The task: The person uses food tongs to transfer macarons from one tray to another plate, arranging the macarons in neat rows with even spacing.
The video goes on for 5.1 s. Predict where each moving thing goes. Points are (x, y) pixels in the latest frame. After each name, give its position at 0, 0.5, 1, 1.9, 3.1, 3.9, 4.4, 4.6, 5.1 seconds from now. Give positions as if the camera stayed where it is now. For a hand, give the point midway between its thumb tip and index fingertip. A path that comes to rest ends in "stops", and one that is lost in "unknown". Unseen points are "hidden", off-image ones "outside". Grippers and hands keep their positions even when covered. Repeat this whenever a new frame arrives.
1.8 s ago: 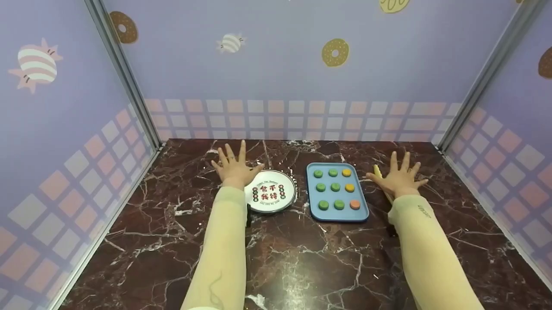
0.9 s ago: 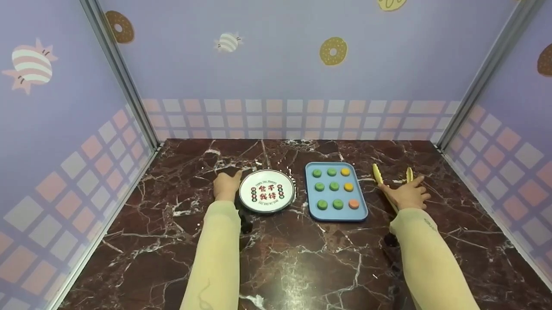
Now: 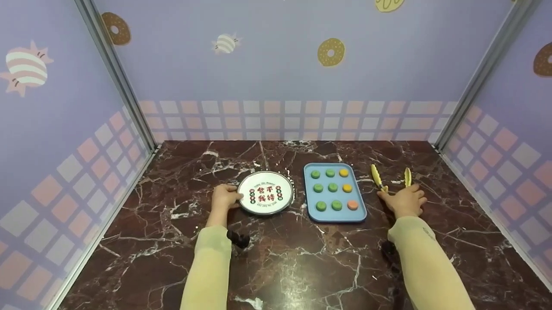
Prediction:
yellow food tongs: (393, 186) (394, 185) (394, 184) (388, 176) (345, 173) (334, 175) stops
right hand: (393, 186) (393, 188) (396, 190) (391, 184) (352, 180) (341, 184) stops

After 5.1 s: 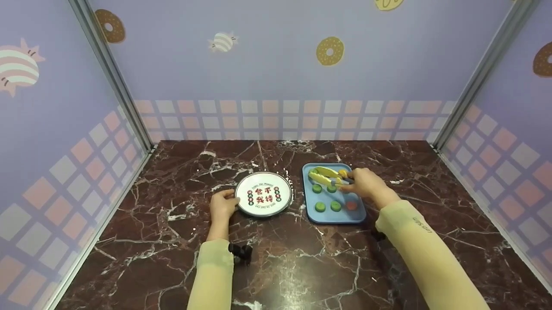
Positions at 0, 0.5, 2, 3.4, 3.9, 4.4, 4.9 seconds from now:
yellow food tongs: (334, 178) (323, 176) (274, 185) (271, 189) (271, 188) (279, 185) (297, 179)
green macaron: (314, 172) (300, 170) (253, 182) (250, 186) stops
right hand: (340, 184) (328, 182) (280, 189) (277, 194) (280, 194) (288, 191) (304, 186)

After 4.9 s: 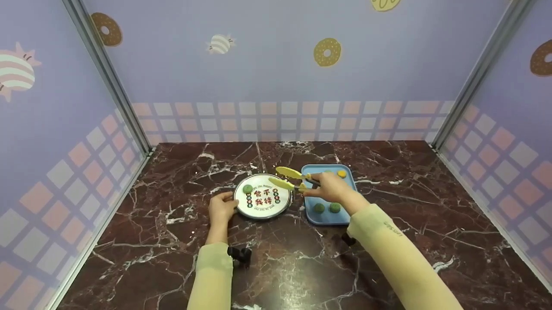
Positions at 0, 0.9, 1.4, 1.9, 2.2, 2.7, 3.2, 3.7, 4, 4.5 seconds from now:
yellow food tongs: (296, 181) (331, 174) (345, 175) (346, 177) (345, 178) (346, 178) (345, 178) (344, 176) (340, 175) (328, 174)
green macaron: (328, 174) (328, 174) (328, 174) (328, 174) (328, 174) (328, 173) (328, 173) (326, 171) (321, 170) (308, 170)
right hand: (302, 188) (338, 180) (351, 181) (352, 180) (351, 180) (352, 183) (352, 184) (351, 183) (346, 181) (336, 180)

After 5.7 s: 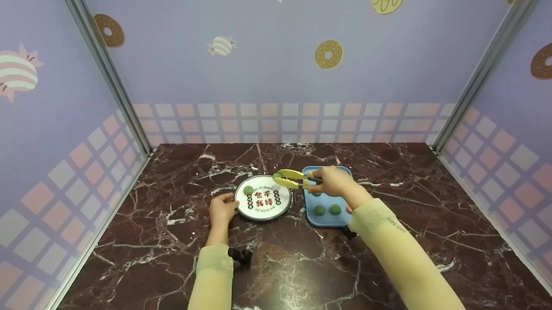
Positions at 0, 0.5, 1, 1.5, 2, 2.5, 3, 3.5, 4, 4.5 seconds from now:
yellow food tongs: (298, 180) (288, 184) (282, 187) (280, 188) (280, 189) (280, 190) (282, 189) (299, 184) (316, 179) (335, 177)
green macaron: (278, 177) (268, 180) (263, 184) (260, 187) stops
right hand: (307, 187) (297, 189) (292, 193) (288, 193) (286, 194) (287, 194) (292, 194) (306, 191) (319, 186) (341, 183)

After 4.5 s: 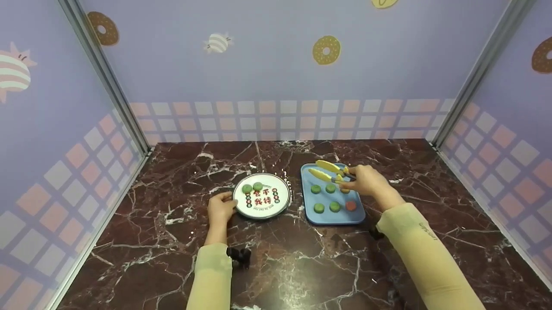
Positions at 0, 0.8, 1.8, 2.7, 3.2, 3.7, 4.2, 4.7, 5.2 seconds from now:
yellow food tongs: (334, 174) (354, 175) (356, 177) (349, 176) (342, 176) (326, 175) (309, 176) (295, 181) (289, 184)
yellow macaron: (341, 173) (341, 173) (340, 172) (333, 170) (325, 170) (307, 170) (290, 172) (276, 178) (271, 182)
right hand: (340, 180) (360, 182) (362, 184) (354, 181) (346, 178) (331, 179) (313, 180) (302, 187) (296, 189)

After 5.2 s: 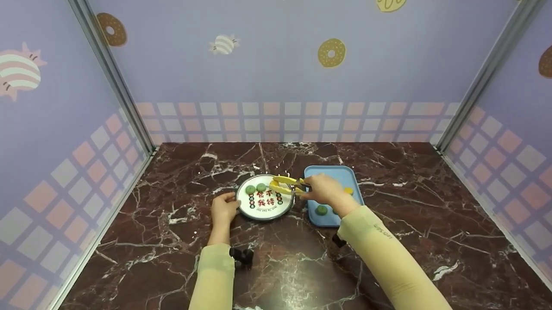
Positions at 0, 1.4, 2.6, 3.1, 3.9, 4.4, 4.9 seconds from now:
yellow food tongs: (292, 186) (290, 188) (323, 191) (334, 194) stops
right hand: (299, 190) (299, 194) (330, 195) (341, 196) (344, 200) stops

